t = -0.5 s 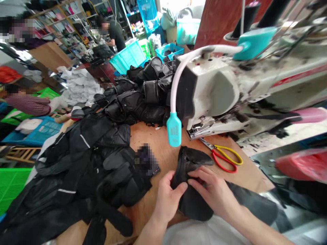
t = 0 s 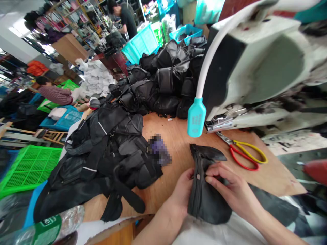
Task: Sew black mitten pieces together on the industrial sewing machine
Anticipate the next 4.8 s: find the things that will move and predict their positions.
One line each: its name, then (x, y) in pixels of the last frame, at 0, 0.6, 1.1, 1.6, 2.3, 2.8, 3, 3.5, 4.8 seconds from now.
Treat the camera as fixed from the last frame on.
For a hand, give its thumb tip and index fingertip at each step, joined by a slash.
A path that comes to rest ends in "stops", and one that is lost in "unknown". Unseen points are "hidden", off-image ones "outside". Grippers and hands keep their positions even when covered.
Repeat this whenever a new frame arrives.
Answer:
black fabric mitten piece with strap: (207, 187) (216, 185) (212, 194) (221, 185) (227, 202) (226, 209) (223, 201) (218, 185) (215, 149)
right hand: (208, 178)/(207, 181) (217, 168)/(216, 173) (213, 178)/(212, 173) (251, 171)/(235, 168) (226, 178)/(216, 177) (219, 187)/(213, 182) (215, 180)/(211, 178) (213, 167)/(209, 166) (215, 126)/(216, 137)

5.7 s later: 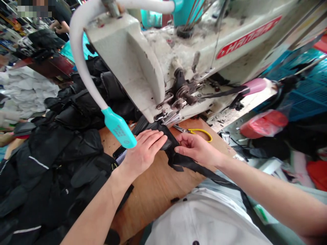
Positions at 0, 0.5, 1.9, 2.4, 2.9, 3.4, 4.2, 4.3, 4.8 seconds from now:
black fabric mitten piece with strap: (166, 142) (167, 143) (171, 146) (170, 145) (165, 141) (172, 147) (167, 142) stops
left hand: (157, 144)/(168, 137) (158, 139)/(167, 133) (160, 133)/(163, 126) (158, 137)/(163, 128) (158, 149)/(163, 136) (166, 141)/(169, 131) (161, 142)/(169, 135) stops
right hand: (174, 150)/(177, 148) (168, 143)/(170, 141) (164, 134)/(166, 134) (165, 133)/(165, 135) (168, 135)/(168, 138) (168, 138)/(168, 139) (169, 145)/(167, 140) stops

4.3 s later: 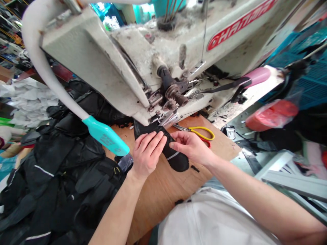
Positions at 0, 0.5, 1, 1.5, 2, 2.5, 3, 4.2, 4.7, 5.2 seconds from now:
black fabric mitten piece with strap: (167, 144) (167, 144) (164, 141) (162, 141) (159, 137) (159, 135) (158, 138) (146, 134) (146, 135) (146, 132)
left hand: (160, 146)/(168, 138) (160, 146)/(168, 139) (159, 139)/(164, 133) (156, 134)/(160, 129) (151, 134)/(156, 128) (150, 132)/(154, 127) (150, 131)/(155, 128) (165, 141)/(163, 130) (164, 147)/(166, 139) (163, 146)/(163, 128)
right hand: (167, 147)/(166, 142) (167, 147)/(167, 144) (165, 143)/(165, 139) (160, 137)/(161, 135) (158, 133)/(162, 134) (157, 131)/(163, 133) (157, 131)/(163, 133) (158, 136)/(162, 135) (164, 140)/(167, 141) (163, 133)/(164, 135)

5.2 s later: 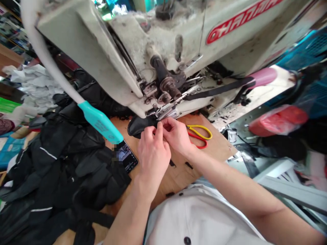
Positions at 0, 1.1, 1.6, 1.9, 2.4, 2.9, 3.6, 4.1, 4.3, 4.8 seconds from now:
black fabric mitten piece with strap: (143, 125) (144, 124) (143, 128) (142, 130) (145, 125) (145, 122) (149, 124) (154, 132) stops
left hand: (159, 140)/(161, 123) (153, 135)/(157, 126) (156, 143)/(158, 129) (158, 140)/(161, 129) (158, 138)/(159, 128) (155, 133)/(160, 124) (157, 137)/(162, 130) (152, 125)/(156, 122) (149, 122)/(153, 120) (149, 122)/(153, 119)
right hand: (160, 128)/(160, 130) (160, 131)/(161, 131) (157, 132)/(158, 131) (160, 131)/(159, 131) (159, 134)/(160, 133) (160, 131)/(159, 128) (165, 138)/(164, 136) (159, 128)/(159, 128) stops

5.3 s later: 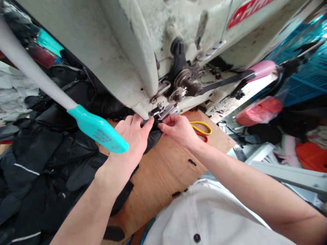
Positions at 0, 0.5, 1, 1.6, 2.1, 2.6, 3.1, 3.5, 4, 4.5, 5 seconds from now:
black fabric mitten piece with strap: (153, 135) (135, 120) (144, 129) (145, 131) (143, 127) (151, 133) (152, 132) (151, 130) (145, 128) (145, 127) (138, 120)
left hand: (143, 128)/(151, 119) (147, 131)/(152, 125) (159, 139)/(158, 125) (163, 135)/(160, 123) (162, 131)/(161, 123) (152, 144)/(154, 134) (148, 134)/(152, 123) (148, 131)/(152, 121) (168, 146)/(174, 135) (168, 145)/(173, 136) (157, 135)/(163, 126)
right hand: (160, 127)/(163, 128) (157, 137)/(159, 131) (169, 136)/(163, 130) (167, 133)/(165, 133) (163, 129)/(163, 128) (174, 141)/(165, 141) (163, 148)/(166, 151) (158, 136)/(162, 139) (171, 138)/(167, 131) (171, 138)/(168, 135) (165, 130)/(161, 127)

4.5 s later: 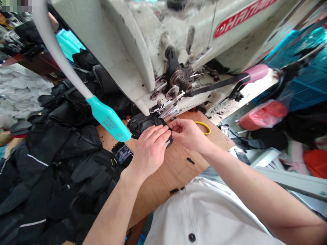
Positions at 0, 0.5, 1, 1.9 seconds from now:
black fabric mitten piece with strap: (146, 123) (140, 116) (140, 113) (152, 126)
left hand: (166, 140)/(172, 132) (157, 131)/(163, 123) (156, 125)/(160, 121) (151, 123)/(157, 117)
right hand: (170, 134)/(167, 132) (164, 127)/(161, 124) (163, 124)/(163, 125) (161, 130)/(164, 124)

